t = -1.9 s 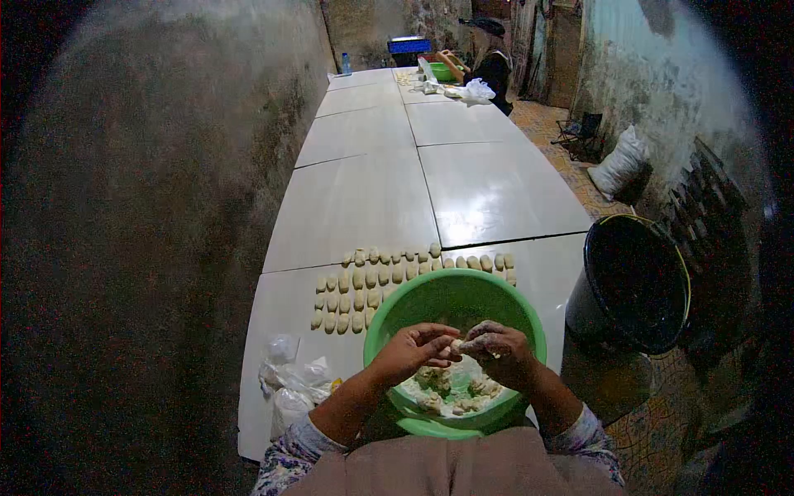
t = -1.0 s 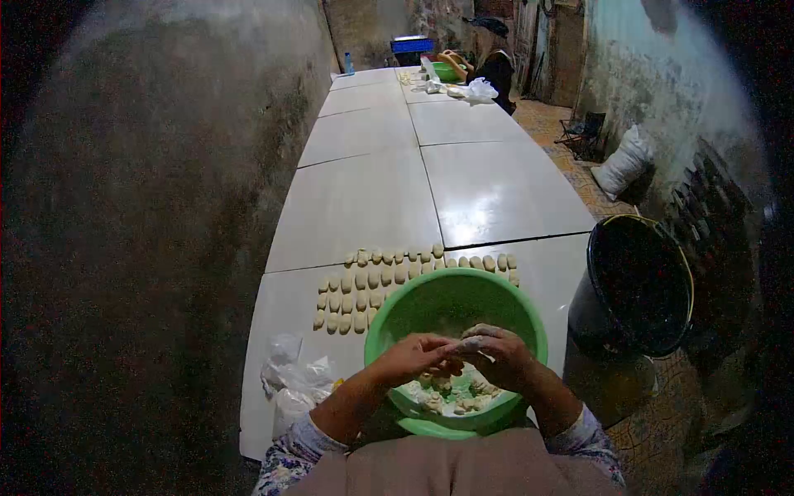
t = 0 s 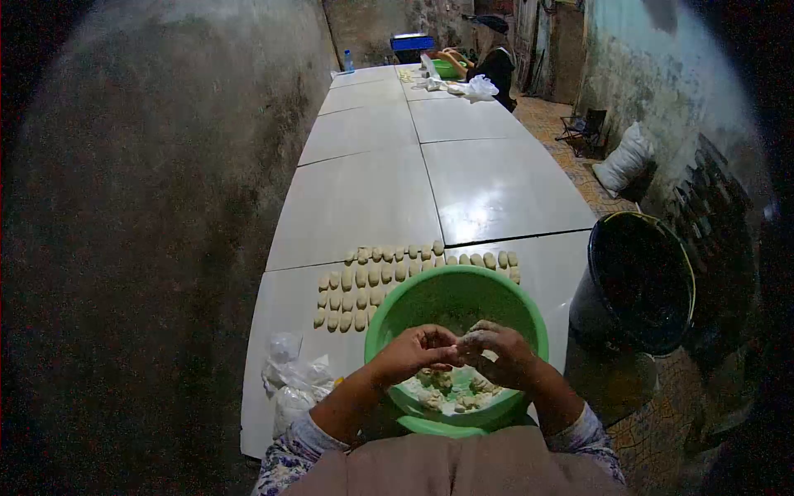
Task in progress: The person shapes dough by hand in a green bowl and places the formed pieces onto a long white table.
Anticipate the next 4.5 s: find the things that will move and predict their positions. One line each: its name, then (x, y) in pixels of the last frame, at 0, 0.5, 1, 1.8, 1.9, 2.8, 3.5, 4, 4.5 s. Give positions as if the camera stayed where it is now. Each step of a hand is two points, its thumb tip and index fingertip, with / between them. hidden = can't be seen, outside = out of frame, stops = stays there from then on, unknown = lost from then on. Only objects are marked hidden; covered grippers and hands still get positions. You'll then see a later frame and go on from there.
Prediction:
green plastic bowl: (457, 350) (457, 350) (457, 350) (456, 366) stops
small shaped dough piece: (459, 348) (460, 357) (451, 346) hidden hidden (452, 266) (430, 260) (442, 268) (445, 264)
left hand: (454, 346)/(457, 338) (458, 357)/(458, 353) (443, 339)/(453, 335) (436, 370)/(420, 377) (438, 378)/(420, 379) (446, 255)/(443, 277) (412, 256)/(431, 243) (440, 260)/(442, 263) (443, 262)/(443, 255)
right hand: (468, 353)/(464, 343) (468, 364)/(468, 356) (475, 353)/(468, 345) (480, 410)/(472, 394) (484, 410)/(481, 396) (463, 258)/(466, 256) (450, 281)/(446, 266) (453, 276)/(445, 257) (453, 252)/(449, 255)

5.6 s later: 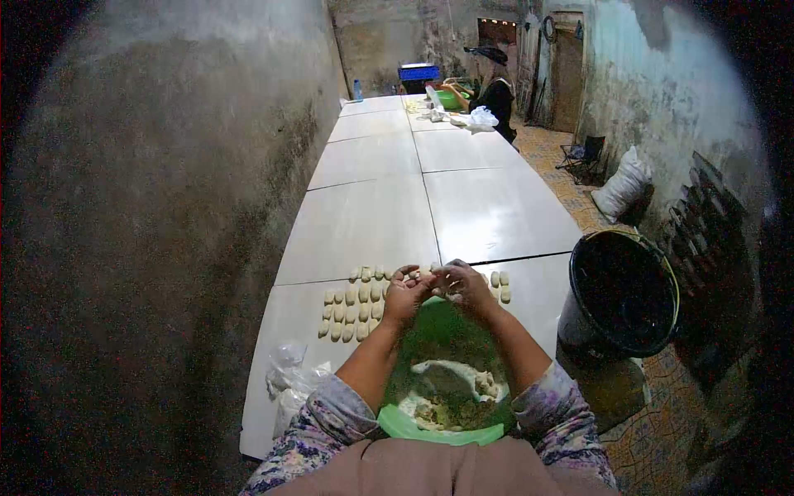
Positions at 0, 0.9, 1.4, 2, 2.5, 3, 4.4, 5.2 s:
left hand: (429, 274)/(417, 262) (430, 272)/(416, 259) (423, 266)/(421, 257) (429, 272)/(415, 257) (428, 270)/(419, 261) (427, 271)/(417, 261) (435, 273)/(440, 272) (436, 276)/(424, 258)
right hand: (441, 285)/(437, 272) (437, 278)/(435, 262) (441, 279)/(439, 265) (437, 279)/(435, 259) (444, 273)/(440, 273) (448, 266)/(443, 267) (446, 272)/(446, 272) (441, 287)/(438, 273)

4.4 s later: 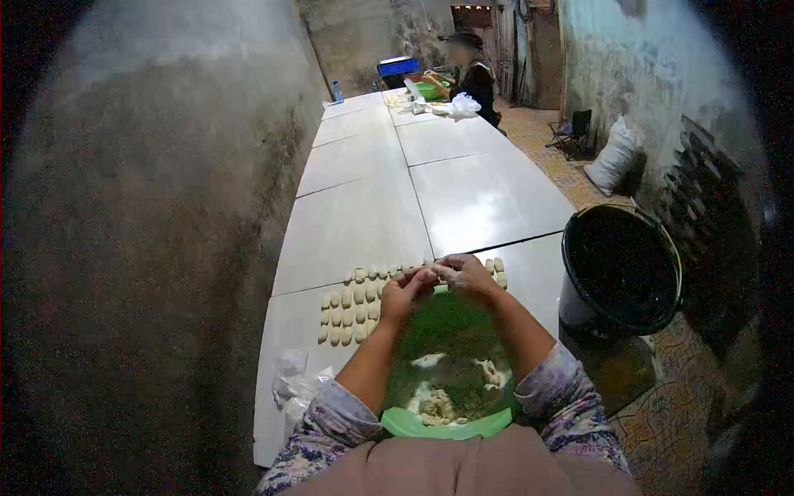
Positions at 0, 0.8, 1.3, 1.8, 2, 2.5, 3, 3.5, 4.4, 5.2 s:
small shaped dough piece: (432, 272) (429, 274) hidden hidden hidden (431, 268) (428, 270) (430, 269) (441, 404) (462, 410)
left hand: (422, 268)/(428, 266) (424, 271)/(411, 254) (457, 314)/(462, 300) (458, 308)/(463, 293) (435, 276)/(431, 262) (426, 266)/(428, 260) (418, 264)/(422, 262) (420, 265)/(423, 263) (440, 413)/(438, 396) (460, 419)/(454, 411)
right hand: (434, 266)/(434, 266) (430, 281)/(426, 268) (406, 297)/(395, 268) (395, 313)/(387, 296) (415, 280)/(410, 258) (430, 260)/(430, 256) (435, 276)/(427, 252) (434, 275)/(425, 256) (454, 408)/(447, 400) (463, 408)/(462, 398)

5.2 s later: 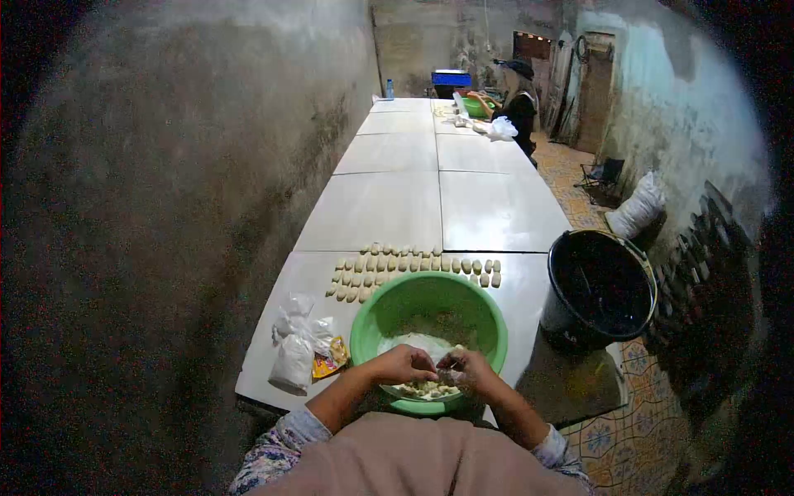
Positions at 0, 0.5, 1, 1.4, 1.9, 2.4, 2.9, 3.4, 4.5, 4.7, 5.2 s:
green plastic bowl: (428, 342) (428, 342) (428, 342) (428, 342) (428, 342) (430, 334) (441, 330) (434, 331) (423, 348) stops
small shaped dough piece: (438, 372) (435, 372) (434, 371) (430, 375) (419, 366) (348, 244) (356, 247) hidden (344, 252) stops
left hand: (434, 376)/(431, 370) (432, 375)/(428, 371) (431, 375)/(427, 369) (427, 379)/(425, 375) (418, 364)/(417, 361) (351, 241)/(354, 239) (361, 245)/(359, 242) (378, 235)/(378, 231) (415, 392)/(412, 387) (414, 390)/(412, 387) (423, 376)/(422, 359)
right hand: (439, 372)/(440, 364) (443, 375)/(440, 369) (439, 376)/(443, 370) (431, 378)/(436, 370) (425, 367)/(430, 364) (417, 376)/(425, 363) (416, 378)/(422, 376) (416, 375)/(425, 380) (426, 392)/(424, 380) (426, 397)/(416, 386) (432, 361)/(434, 357)

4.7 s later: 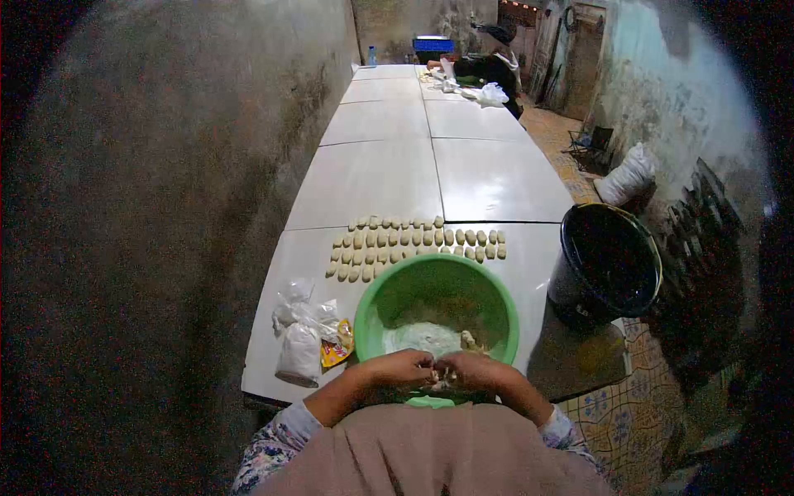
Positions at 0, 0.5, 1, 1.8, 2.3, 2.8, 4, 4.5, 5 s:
ragged lump of floury dough: (437, 378) (441, 361) (442, 360) (438, 364) stops
left hand: (434, 374)/(430, 370) (443, 360)/(439, 340) (440, 354)/(439, 354) (434, 347)/(433, 345) (432, 354)/(433, 352) (443, 356)/(435, 358) (441, 353)/(438, 351) (420, 350)/(422, 347) (425, 350)/(424, 340)
right hand: (448, 381)/(436, 370) (449, 342)/(450, 337) (442, 354)/(443, 348) (454, 352)/(450, 342) (451, 355)/(446, 348) (452, 355)/(446, 346) (456, 356)/(446, 340) (456, 327)/(459, 328) (454, 326)/(455, 328)

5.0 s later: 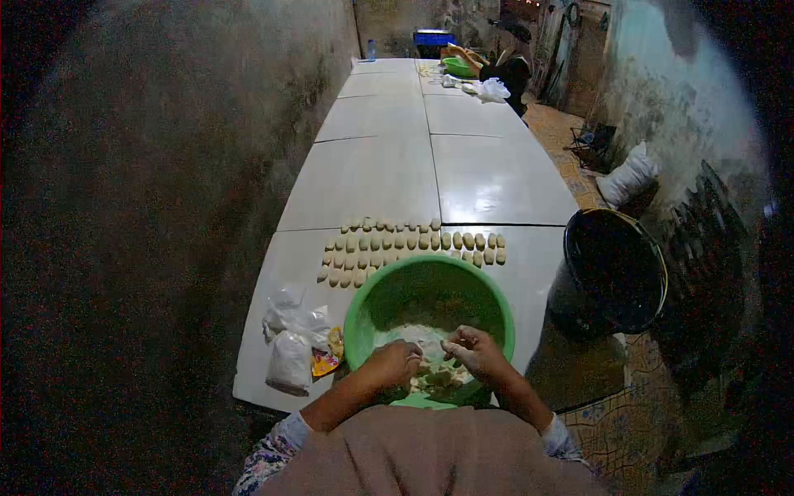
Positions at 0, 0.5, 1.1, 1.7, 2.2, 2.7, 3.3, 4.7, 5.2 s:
small pinch of dough: (449, 346) (431, 353) (430, 353) (432, 354) (434, 353) (428, 347) (429, 353) (430, 356) (434, 341)
left hand: (417, 363)/(416, 351) (423, 356)/(420, 347) (425, 357)/(420, 348) (430, 356)/(441, 341) (428, 355)/(431, 351) (427, 354)/(428, 341) (426, 355)/(427, 350) (429, 360)/(428, 355) (424, 338)/(427, 338)
right hand: (448, 341)/(449, 342) (437, 351)/(447, 358) (444, 360)/(436, 347) (436, 357)/(436, 344) (442, 366)/(436, 349) (433, 352)/(432, 338) (434, 362)/(435, 353) (436, 366)/(430, 354) (443, 353)/(444, 345)

